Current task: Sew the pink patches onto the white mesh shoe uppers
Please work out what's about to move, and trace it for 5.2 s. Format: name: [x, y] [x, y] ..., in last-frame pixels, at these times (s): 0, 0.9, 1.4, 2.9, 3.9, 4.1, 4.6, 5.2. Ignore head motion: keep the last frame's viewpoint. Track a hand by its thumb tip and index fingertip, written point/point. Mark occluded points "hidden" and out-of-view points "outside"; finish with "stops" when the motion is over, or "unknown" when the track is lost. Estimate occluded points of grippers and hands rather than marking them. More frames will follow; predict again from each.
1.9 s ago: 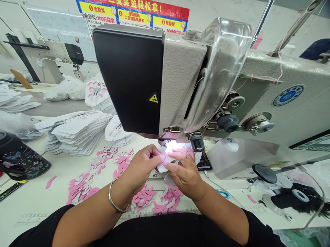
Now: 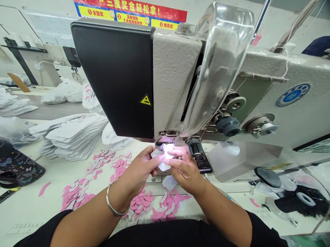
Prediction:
white mesh shoe upper: [170, 158] [169, 160] [169, 157] [171, 158] [170, 156] [170, 156] [171, 158] [172, 170]
right hand: [172, 164]/[165, 163] [174, 166]/[171, 158] [173, 163]/[165, 156] [172, 162]/[165, 157] [172, 161]/[166, 156] [171, 161]/[165, 154] [173, 163]/[165, 154] [178, 160]/[165, 156]

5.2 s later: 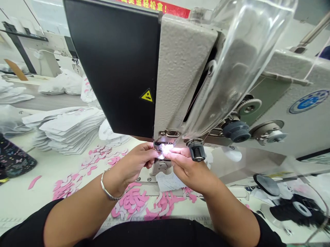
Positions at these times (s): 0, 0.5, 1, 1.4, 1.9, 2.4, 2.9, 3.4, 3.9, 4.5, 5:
white mesh shoe upper: [169, 172] [165, 174] [163, 173] [162, 172] [164, 173] [168, 163] [183, 187] [180, 212] [183, 218] [179, 223] [181, 197]
curved pink patch: hidden hidden hidden hidden hidden [157, 178] [164, 223] outside outside outside [149, 183]
left hand: [161, 154]/[159, 157] [160, 152]/[158, 156] [160, 149]/[152, 159] [160, 145]/[152, 157] [160, 145]/[152, 156] [157, 190]/[152, 195] outside/[164, 230] outside outside outside [151, 185]/[147, 184]
right hand: [176, 161]/[162, 156] [170, 167]/[162, 155] [169, 166]/[162, 156] [169, 164]/[164, 155] [169, 163]/[163, 155] [169, 180]/[165, 178] [182, 215]/[171, 225] outside outside [214, 204]/[207, 182] [206, 189]/[196, 187]

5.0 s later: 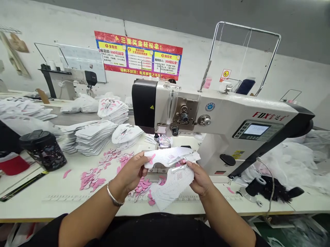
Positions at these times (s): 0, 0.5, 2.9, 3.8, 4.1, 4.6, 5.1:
white mesh shoe upper: [173, 170] [169, 153] [174, 149] [174, 149] [174, 149] [174, 149] [165, 151]
curved pink patch: hidden hidden hidden hidden hidden [154, 167] [149, 149]
left hand: [153, 157]/[151, 159] [147, 142]/[148, 144] [115, 194]/[108, 202] [120, 190]/[116, 197] [119, 187]/[114, 197] [152, 163]/[153, 165] [152, 146]/[149, 148]
right hand: [187, 161]/[182, 163] [181, 142]/[179, 143] [190, 188]/[193, 196] [163, 182]/[157, 181] [165, 181]/[162, 181] [158, 169]/[156, 170] [166, 154]/[166, 148]

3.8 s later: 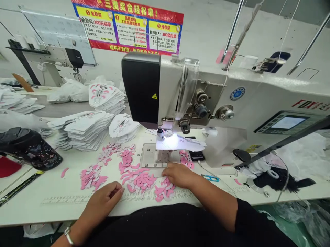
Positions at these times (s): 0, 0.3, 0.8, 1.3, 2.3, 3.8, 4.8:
white mesh shoe upper: [179, 143] [179, 143] [179, 143] [170, 145] [168, 150] [169, 147] [170, 146]
curved pink patch: hidden hidden [160, 168] [153, 148] [164, 145] [165, 142] [165, 142]
left hand: [124, 188]/[121, 195] [122, 186]/[118, 195] [158, 165]/[159, 166] [156, 144]/[152, 146] [164, 140]/[159, 143] [166, 139]/[164, 140] [165, 140]/[162, 142]
right hand: [169, 177]/[162, 176] [171, 175]/[167, 176] [165, 170]/[162, 172] [172, 152]/[171, 144] [170, 154]/[168, 145] [175, 151]/[168, 146] [176, 148]/[171, 148]

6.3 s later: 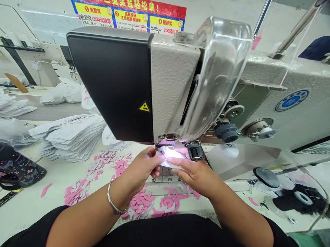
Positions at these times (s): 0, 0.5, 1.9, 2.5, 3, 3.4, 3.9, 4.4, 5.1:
white mesh shoe upper: [173, 158] [172, 159] [172, 156] [167, 167] [175, 176] [171, 169] [165, 168] stops
curved pink patch: hidden hidden hidden hidden [150, 148] [148, 160] stops
curved pink patch: [164, 155] [164, 156] hidden [160, 172] [166, 192] [163, 195] [161, 193] [158, 194] [156, 194]
left hand: [165, 156]/[162, 158] [165, 156]/[162, 158] [164, 147]/[157, 155] [154, 171]/[160, 171] [143, 150]/[143, 151] [150, 158]/[145, 157] [133, 159]/[131, 164] [99, 169]/[98, 168] [101, 157]/[103, 159]
right hand: [173, 171]/[167, 160] [173, 171]/[166, 158] [176, 165]/[167, 155] [179, 167]/[171, 171] [186, 183]/[180, 188] [189, 186]/[179, 183] [178, 168]/[172, 160] stops

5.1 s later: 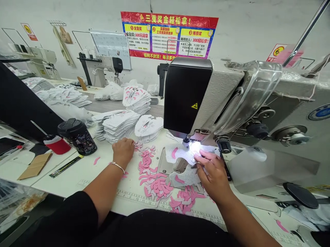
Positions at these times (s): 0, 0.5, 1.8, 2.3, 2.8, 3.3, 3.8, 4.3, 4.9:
curved pink patch: [174, 153] [174, 153] hidden hidden hidden hidden [176, 160] [179, 157] [179, 158]
curved pink patch: [179, 180] [180, 180] [183, 175] [183, 176] [183, 176] [188, 180] [190, 181] [197, 179] [197, 179]
curved pink patch: hidden [141, 145] [189, 152] [189, 152] [190, 154] [189, 155] [190, 154] [192, 150] [192, 150]
left hand: [135, 143]/[135, 145] [143, 146]/[140, 143] [189, 151]/[185, 151] [188, 151]/[185, 151] [188, 150]/[185, 151] [187, 153]/[183, 154] [192, 151]/[188, 149] stops
right hand: [200, 164]/[195, 156] [200, 166]/[195, 156] [199, 163]/[193, 157] [200, 164]/[192, 156] [197, 162]/[191, 157] [199, 162]/[192, 159] [200, 161]/[193, 157] [200, 156]/[195, 155] [201, 157]/[195, 154]

